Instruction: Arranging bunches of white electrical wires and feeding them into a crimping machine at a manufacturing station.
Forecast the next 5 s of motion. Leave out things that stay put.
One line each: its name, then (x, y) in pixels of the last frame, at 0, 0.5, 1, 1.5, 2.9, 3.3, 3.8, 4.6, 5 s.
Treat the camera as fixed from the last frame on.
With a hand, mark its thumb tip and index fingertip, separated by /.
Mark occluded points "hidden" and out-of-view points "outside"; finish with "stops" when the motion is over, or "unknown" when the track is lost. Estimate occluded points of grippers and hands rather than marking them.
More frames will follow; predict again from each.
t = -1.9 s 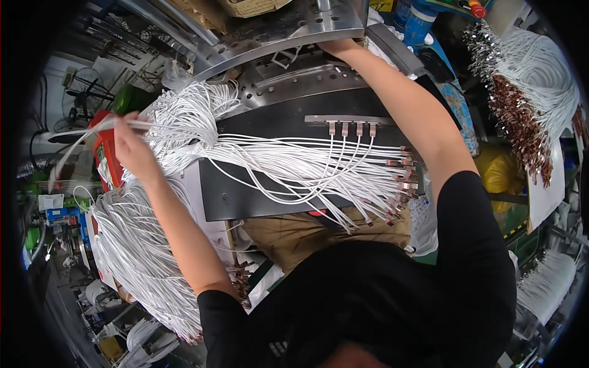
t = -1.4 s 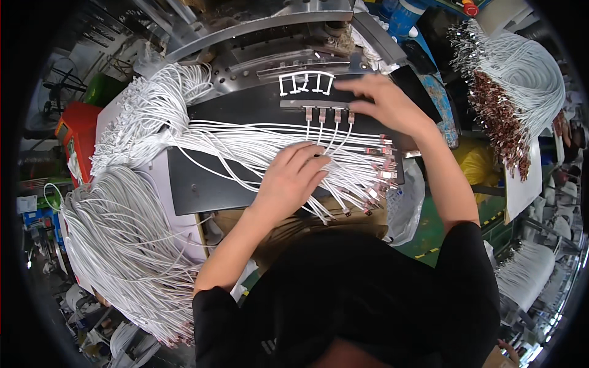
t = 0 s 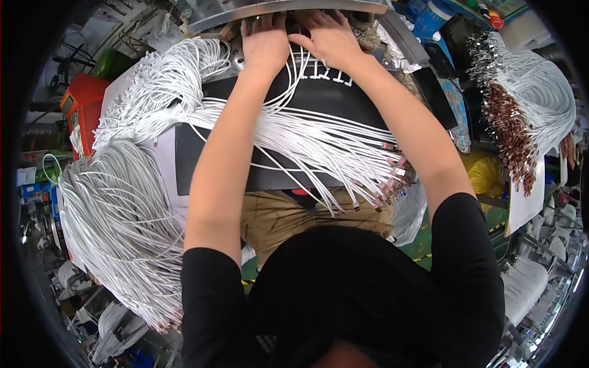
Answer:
four white cables: hidden hidden hidden hidden hidden (317, 95) (317, 108) (329, 131) (308, 106)
bundle of white cables with copper plugs: (304, 143) (304, 143) (304, 143) (304, 143) (312, 148) (321, 150) stops
left hand: (281, 35)/(282, 14) (286, 75)/(284, 64) (235, 195)/(248, 197) (247, 187)/(263, 190) (242, 119)/(236, 109) (236, 97)/(227, 97) (276, 109)/(272, 109) (337, 133)/(341, 148) (318, 71)/(328, 73)
right hand: (293, 33)/(297, 16) (362, 54)/(360, 38) (386, 212)/(389, 206) (406, 198)/(406, 183) (420, 204)/(419, 213) (441, 169)/(441, 165) (363, 117)/(360, 97) (370, 76)/(367, 72) (340, 115)/(339, 117)

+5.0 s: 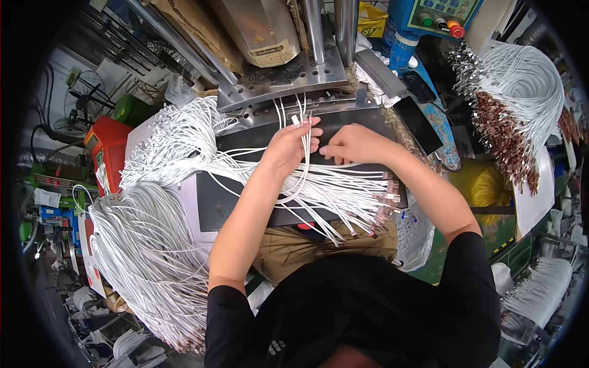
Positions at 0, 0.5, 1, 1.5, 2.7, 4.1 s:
metal jig bar: (322, 109) (312, 114) (324, 119) (324, 122) (327, 131) (335, 135)
four white cables: (290, 109) (290, 109) (290, 109) (290, 109) (290, 109) (110, 135)
four white cables: (305, 152) (308, 154) (315, 161) (316, 162) (316, 170) (325, 174)
left hand: (309, 121)/(319, 121) (316, 129)/(319, 132) (335, 145)/(333, 148) (332, 144)/(330, 148) (319, 143)/(319, 153) (131, 131)/(139, 123)
right hand: (333, 156)/(334, 158) (340, 123)/(334, 111) (338, 124)/(331, 120) (337, 135)/(330, 126) (340, 145)/(339, 133) (299, 56)/(302, 47)

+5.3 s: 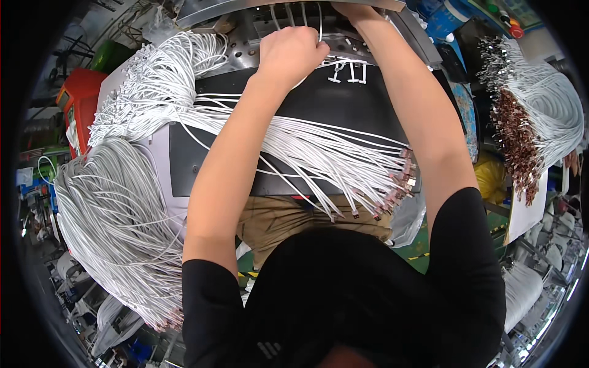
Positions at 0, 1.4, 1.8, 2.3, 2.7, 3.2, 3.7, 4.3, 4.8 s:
white plastic runner: (342, 70) (342, 70) (342, 70) (342, 70) (342, 70) (337, 84) hidden hidden hidden
four white cables: (299, 37) (304, 62) stops
bundle of white cables with copper plugs: (308, 149) (308, 149) (308, 149) (308, 149) (308, 149) (308, 149) (310, 126) (311, 136) (310, 130)
left hand: (321, 42)/(308, 49) (243, 203)/(257, 209) (228, 193)/(233, 195) (222, 193)/(233, 190) (263, 208)/(269, 202) (327, 146)/(325, 108) (235, 108)/(225, 98) (270, 95)/(271, 86) (278, 99)/(271, 94)
right hand: outside (411, 200)/(412, 205) (371, 206)/(376, 189) (361, 193)/(363, 171) (421, 177)/(412, 189) (353, 94)/(341, 91) (427, 192)/(425, 191) (343, 100)/(346, 50) (370, 98)/(369, 90)

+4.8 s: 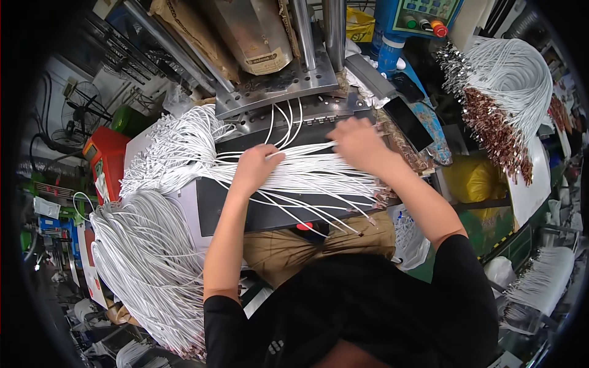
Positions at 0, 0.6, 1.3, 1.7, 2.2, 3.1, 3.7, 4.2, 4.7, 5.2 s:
metal jig bar: (324, 118) hidden hidden (327, 124) (320, 120) (322, 130) (330, 129) (330, 126) (328, 142) (328, 142)
four white cables: (287, 124) (287, 124) (287, 124) (287, 124) (287, 124) (287, 124) (287, 124) (287, 124) (287, 124) (279, 111)
four white cables: hidden hidden (288, 161) (303, 160) (313, 167) (314, 167) (318, 166) (322, 164) (326, 179) (326, 179)
bundle of white cables with copper plugs: (304, 173) (296, 172) (311, 188) stops
left hand: (276, 153)/(271, 150) (309, 172)/(312, 189) (277, 122)/(287, 120) (299, 138)/(308, 133) (326, 148)/(327, 153) (325, 146)/(327, 151) (322, 141)/(325, 149) (312, 142)/(318, 150) (301, 137)/(297, 143) (289, 116)/(294, 124)
right hand: (345, 138)/(343, 132) (348, 144)/(348, 139) (318, 139)/(317, 133) (338, 132)/(331, 120) (337, 127)/(330, 132) (331, 140)/(329, 133) (336, 145)/(339, 136) (341, 138)/(341, 134) (342, 124)/(344, 115) (292, 56)/(294, 46)

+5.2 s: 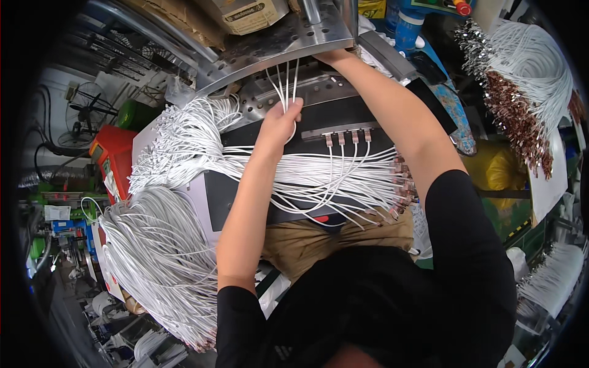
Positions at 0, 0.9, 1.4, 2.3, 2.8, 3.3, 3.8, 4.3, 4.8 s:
metal jig bar: (341, 129) (337, 126) hidden hidden (281, 54) hidden hidden hidden hidden
metal jig bar: (299, 61) (327, 102) stops
four white cables: (342, 170) (345, 157) (293, 90) (297, 106) stops
left hand: (299, 100)/(306, 108) (349, 178)/(347, 171) (304, 88)/(296, 92) (279, 72)/(271, 58) (282, 236)/(297, 246) (275, 223)/(283, 223) (275, 228)/(283, 228) (283, 229)/(294, 235) (325, 168)/(318, 146)
right hand: (299, 34)/(300, 25) (373, 127)/(368, 119) (306, 29)/(305, 28) (299, 70)/(297, 57) (450, 171)/(449, 177) (418, 204)/(423, 191) (414, 215)/(422, 200) (419, 206)/(421, 208) (349, 140)/(343, 130)

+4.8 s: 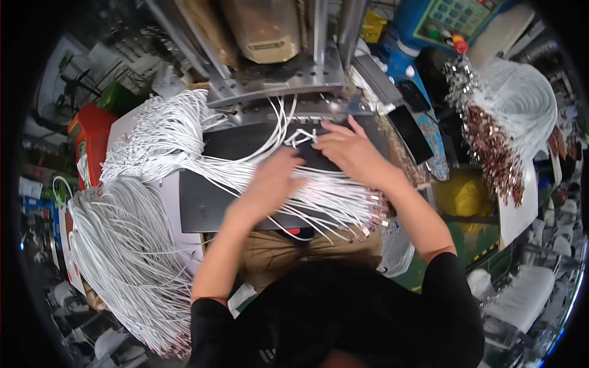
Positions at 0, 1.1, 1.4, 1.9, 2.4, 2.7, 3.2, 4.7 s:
metal jig bar: (311, 118) (311, 118) (311, 118) (311, 118) (302, 117) (308, 123) (311, 124) (324, 130)
four white cables: hidden (295, 154) (305, 146) (325, 175) (306, 165) (307, 159) (313, 166) (319, 170)
left hand: (302, 181)/(298, 159) (262, 154)/(261, 156) (282, 150)/(276, 152) (305, 189)/(298, 186) (320, 143)/(329, 146) (316, 135)/(321, 137) (329, 147)/(330, 153) (321, 142)/(324, 152)
right hand: (330, 157)/(325, 146) (336, 158)/(333, 143) (337, 155)/(334, 148) (351, 158)/(348, 153) (325, 133)/(319, 124) (334, 134)/(328, 116) (332, 133)/(329, 125) (339, 150)/(338, 137)

